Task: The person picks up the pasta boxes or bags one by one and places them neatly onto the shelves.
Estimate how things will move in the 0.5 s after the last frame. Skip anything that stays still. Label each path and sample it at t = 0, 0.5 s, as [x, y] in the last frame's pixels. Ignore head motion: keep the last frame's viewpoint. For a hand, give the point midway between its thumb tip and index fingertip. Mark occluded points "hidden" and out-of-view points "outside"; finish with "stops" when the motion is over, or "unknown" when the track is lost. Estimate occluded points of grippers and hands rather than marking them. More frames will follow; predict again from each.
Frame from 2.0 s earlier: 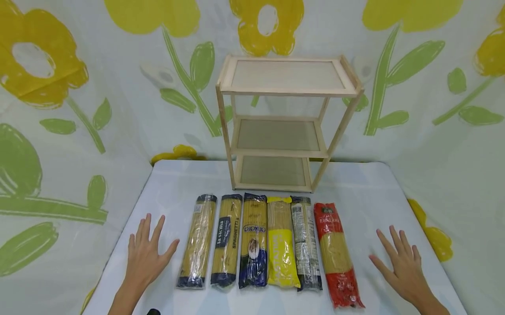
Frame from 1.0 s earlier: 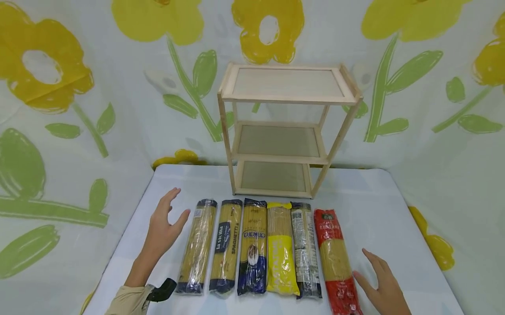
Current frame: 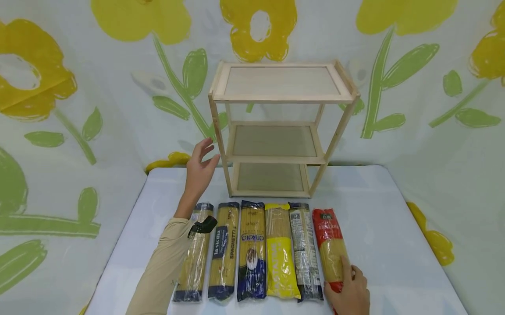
left hand: [213, 146] [219, 132]

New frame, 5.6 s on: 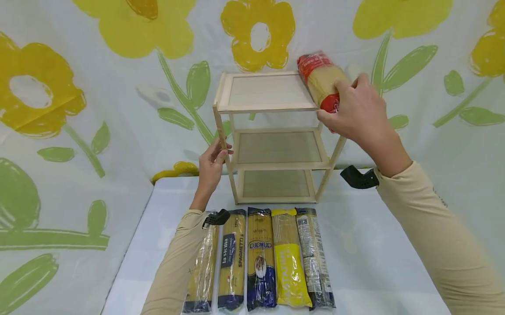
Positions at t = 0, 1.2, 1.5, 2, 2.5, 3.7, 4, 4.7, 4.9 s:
right hand: [328, 97] [354, 94] [364, 123] [356, 179] [336, 214] [312, 259] [311, 264] stops

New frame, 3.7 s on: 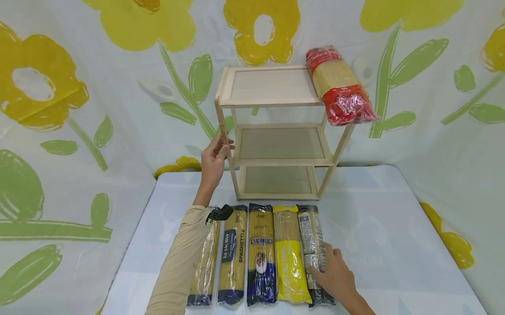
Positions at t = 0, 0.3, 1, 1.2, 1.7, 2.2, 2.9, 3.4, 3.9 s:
clear and navy spaghetti bag with white printed label: [314, 254] [313, 253] [314, 253] [315, 254] [322, 254] [328, 249] [336, 227] [336, 185] [330, 112]
right hand: [314, 256] [312, 261] [313, 261] [316, 262] [325, 262] [335, 261] [347, 238] [352, 202] [339, 119]

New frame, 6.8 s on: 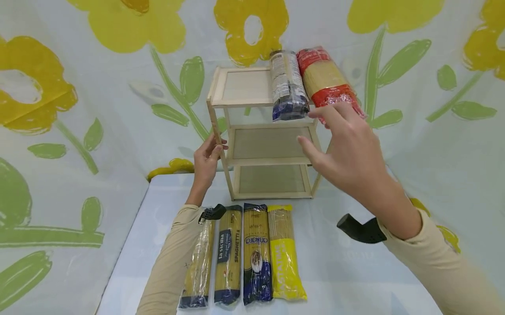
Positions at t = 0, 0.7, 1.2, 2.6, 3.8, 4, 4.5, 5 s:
yellow spaghetti bag: [284, 251] [284, 251] [284, 251] [284, 252] [289, 250] [292, 247] [293, 235] [293, 225]

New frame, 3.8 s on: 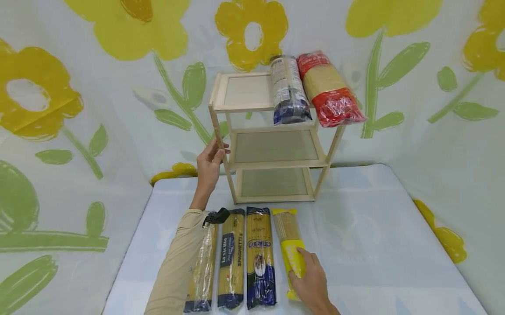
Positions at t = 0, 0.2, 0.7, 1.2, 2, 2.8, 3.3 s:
yellow spaghetti bag: [292, 253] [295, 249] [295, 237] [295, 228] [289, 201] [260, 107] [243, 77]
right hand: [293, 261] [297, 259] [298, 248] [300, 242] [300, 221] [272, 116] [249, 75]

